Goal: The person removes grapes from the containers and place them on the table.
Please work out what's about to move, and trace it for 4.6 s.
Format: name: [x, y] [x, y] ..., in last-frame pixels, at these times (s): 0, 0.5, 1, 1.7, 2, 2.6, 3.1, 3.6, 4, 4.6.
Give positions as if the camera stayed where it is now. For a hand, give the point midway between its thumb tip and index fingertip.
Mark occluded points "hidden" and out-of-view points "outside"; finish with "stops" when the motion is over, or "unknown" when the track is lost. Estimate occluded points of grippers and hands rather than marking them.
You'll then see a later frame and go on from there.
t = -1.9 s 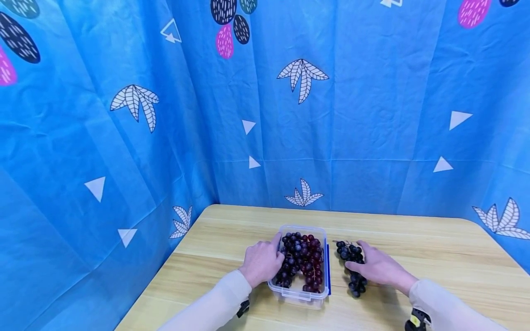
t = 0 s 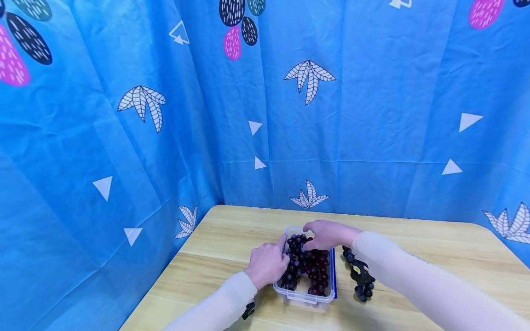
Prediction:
right hand: [300, 240] [301, 244] [303, 248] [302, 247] [304, 248] [302, 248] [303, 251] [306, 251] stops

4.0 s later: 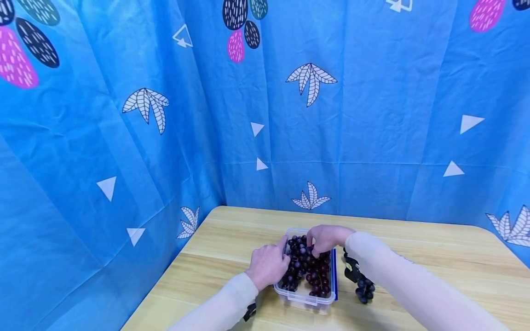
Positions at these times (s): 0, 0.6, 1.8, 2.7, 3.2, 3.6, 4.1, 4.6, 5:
red grape bunch: [320, 269] [320, 269] [320, 269] [317, 269] [317, 267] [316, 266] [318, 257] [325, 242] [341, 237]
right hand: [310, 253] [310, 253] [310, 257] [307, 254] [306, 252] [305, 250] [308, 241] [317, 226] [333, 220]

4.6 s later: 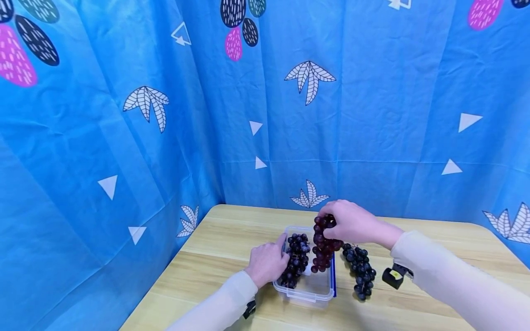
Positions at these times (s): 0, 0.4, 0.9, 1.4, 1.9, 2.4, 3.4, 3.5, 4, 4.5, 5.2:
red grape bunch: [326, 242] [342, 236] [370, 241] [394, 251] [409, 265] [418, 279] [400, 270] [399, 269] [394, 268] stops
right hand: [318, 226] [335, 220] [361, 223] [382, 234] [398, 251] [407, 265] [389, 249] [387, 249] [380, 244] [375, 243] [375, 243]

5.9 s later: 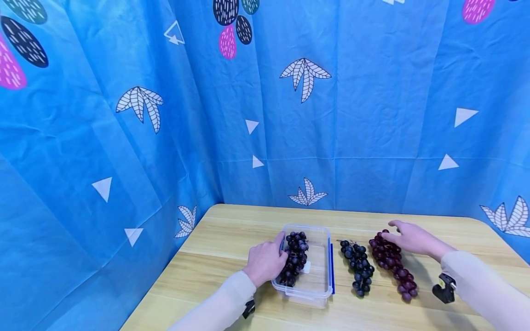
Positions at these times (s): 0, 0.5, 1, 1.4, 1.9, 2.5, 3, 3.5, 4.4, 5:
red grape bunch: [392, 262] [392, 262] [392, 262] [392, 262] [391, 261] [391, 261] [391, 262] [391, 263] [385, 249] [385, 249]
right hand: [384, 229] [393, 252] [393, 274] [395, 276] [395, 279] [393, 275] [391, 272] [392, 259] [391, 244] [357, 240]

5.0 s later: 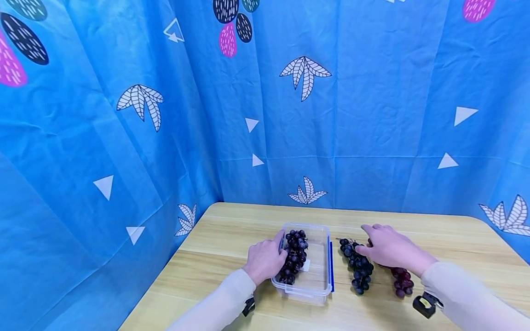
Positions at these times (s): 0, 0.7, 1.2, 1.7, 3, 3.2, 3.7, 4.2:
right hand: [356, 238] [321, 233] [304, 233] [295, 235] [287, 243] [288, 243] stops

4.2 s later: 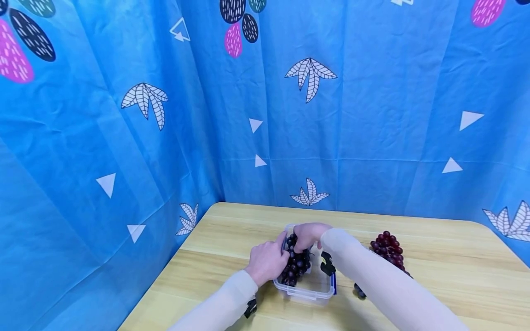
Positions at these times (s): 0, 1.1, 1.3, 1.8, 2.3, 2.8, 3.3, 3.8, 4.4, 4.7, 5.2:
dark purple grape bunch: [297, 259] [299, 261] [299, 261] [298, 260] [298, 261] [298, 260] [299, 260] [302, 257] [310, 251] [318, 241] [336, 229]
right hand: [294, 246] [288, 245] [288, 246] [287, 243] [286, 246] [285, 246] [285, 246] [290, 241] [300, 233] [308, 224] [330, 210]

